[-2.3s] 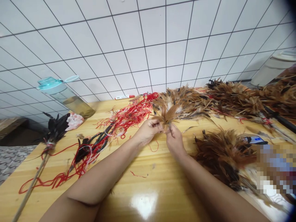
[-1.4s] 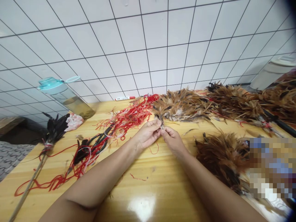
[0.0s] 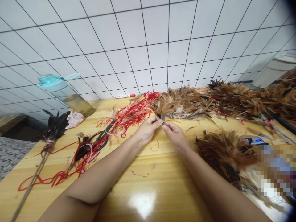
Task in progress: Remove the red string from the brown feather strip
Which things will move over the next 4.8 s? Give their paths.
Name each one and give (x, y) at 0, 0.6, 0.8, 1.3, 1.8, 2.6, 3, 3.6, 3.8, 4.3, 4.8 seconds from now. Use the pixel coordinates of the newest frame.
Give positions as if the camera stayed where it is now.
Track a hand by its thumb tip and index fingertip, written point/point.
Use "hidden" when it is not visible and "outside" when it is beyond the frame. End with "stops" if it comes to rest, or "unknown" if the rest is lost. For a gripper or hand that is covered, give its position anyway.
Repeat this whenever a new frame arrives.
small bunch of brown feathers: (162, 111) (166, 114) (166, 113) (164, 113) (166, 112) (157, 115) (138, 138) (133, 144) (137, 137) (144, 133) (147, 128)
thin red string: (157, 144) (156, 145) (156, 145) (157, 145) (155, 145) (146, 140) (119, 150) hidden hidden hidden (144, 132)
left hand: (164, 121)/(160, 123) (167, 125)/(163, 124) (168, 125)/(164, 125) (166, 124)/(162, 123) (167, 126)/(163, 124) (101, 104)/(107, 105) outside/(26, 45) (83, 47)/(103, 45) (89, 61)/(102, 62) (146, 151)/(145, 142) (84, 144)/(92, 137)
right hand: (162, 125)/(161, 125) (164, 125)/(164, 131) (164, 125)/(165, 131) (161, 127)/(161, 130) (164, 125)/(164, 131) (158, 129)/(162, 132) (139, 157)/(144, 158) (135, 163)/(142, 166) (141, 153)/(147, 157) (145, 148)/(148, 146) (146, 144)/(152, 149)

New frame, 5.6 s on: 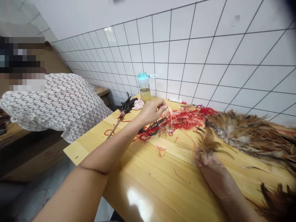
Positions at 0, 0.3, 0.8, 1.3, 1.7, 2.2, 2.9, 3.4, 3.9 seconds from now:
small bunch of brown feathers: (208, 142) (212, 142) (207, 140) (211, 139) (203, 140) (194, 156) (195, 142) (183, 156) (206, 140)
pale pink plastic tie: (170, 116) (182, 138) (196, 149) (202, 150) (207, 153) (206, 154) (205, 155) (194, 156) (204, 152)
left hand: (166, 107)/(165, 111) (184, 129)/(179, 131) (195, 143)/(191, 146) (196, 151)/(192, 152) (200, 160)/(196, 162) (199, 152)/(195, 154) (202, 161)/(200, 163) (196, 151)/(192, 155) (200, 151)/(199, 155)
right hand: (207, 157)/(206, 162) (209, 157)/(208, 163) (207, 155)/(205, 161) (209, 149)/(208, 158) (209, 156)/(204, 158) (199, 162)/(193, 163) (206, 157)/(202, 161) (196, 160)/(196, 169) (204, 154)/(206, 161)

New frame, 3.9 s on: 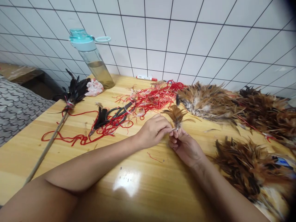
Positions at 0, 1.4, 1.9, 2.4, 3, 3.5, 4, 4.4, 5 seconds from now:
pale pink plastic tie: (175, 129) (174, 132) (175, 131) (172, 134) (177, 130) (175, 140) (176, 137) (176, 139) (171, 139)
left hand: (171, 129)/(170, 134) (175, 130)/(174, 130) (175, 128)/(172, 127) (174, 127)/(170, 127) (173, 126)/(171, 125) (174, 130)/(175, 127) (176, 128)/(173, 126) (175, 130)/(177, 131) (172, 134)/(180, 133)
right hand: (175, 132)/(178, 137) (172, 135)/(173, 140) (174, 136)/(175, 141) (171, 140)/(174, 147) (174, 135)/(177, 140) (175, 135)/(175, 136) (174, 134)/(174, 138) (173, 132)/(175, 138) (171, 134)/(176, 139)

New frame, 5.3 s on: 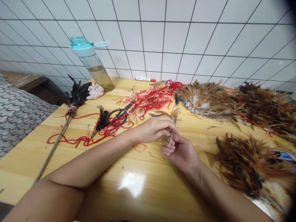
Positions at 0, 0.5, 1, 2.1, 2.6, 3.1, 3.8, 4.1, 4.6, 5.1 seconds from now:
pale pink plastic tie: (171, 138) (175, 131) (174, 129) (172, 127) (174, 127) (174, 120) (174, 126) stops
left hand: (171, 133)/(177, 134) (173, 132)/(172, 133) (173, 129)/(171, 127) (171, 129)/(171, 122) (171, 128)/(169, 127) (173, 125)/(167, 125) (178, 127)/(174, 126) (176, 125)/(171, 122) (176, 128)/(174, 127) (177, 130)/(174, 128)
right hand: (170, 134)/(177, 140) (172, 128)/(175, 140) (172, 127)/(174, 140) (169, 131)/(171, 136) (171, 130)/(173, 136) (175, 129)/(173, 137) (174, 131)/(172, 136) (175, 129)/(175, 136) (177, 127)/(179, 136) (177, 127)/(179, 136)

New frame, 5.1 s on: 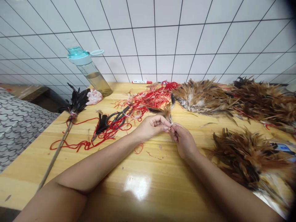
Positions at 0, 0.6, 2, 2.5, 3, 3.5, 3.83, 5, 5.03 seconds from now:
small bunch of brown feathers: (165, 113) (165, 112) (176, 122) (171, 119) (169, 119) stops
pale pink plastic tie: (171, 125) (169, 126) (167, 131) (164, 128) stops
left hand: (172, 128)/(169, 126) (168, 124)/(169, 122) (167, 128)/(168, 129) (164, 125)/(164, 126) (164, 127)/(164, 127) (165, 129)/(164, 128) (163, 126)/(162, 127) stops
right hand: (173, 125)/(175, 134) (170, 127)/(172, 135) (163, 130)/(164, 139) (164, 129)/(165, 137) (167, 129)/(165, 127) (168, 129)/(167, 131) (170, 129)/(169, 131) (173, 131)/(170, 133) (173, 131)/(171, 133)

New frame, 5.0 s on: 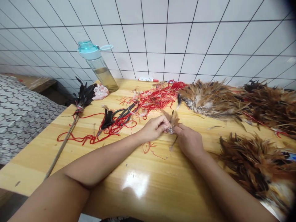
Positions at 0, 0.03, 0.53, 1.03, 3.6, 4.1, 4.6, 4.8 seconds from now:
small bunch of brown feathers: (173, 121) (174, 121) (178, 120) (173, 121) (262, 167) hidden hidden hidden
left hand: (170, 127)/(168, 128) (170, 126)/(168, 128) (170, 125)/(167, 127) (174, 128)/(170, 130) (262, 179)/(257, 165) (269, 192)/(267, 194) (226, 124)/(227, 125) (179, 102)/(179, 103)

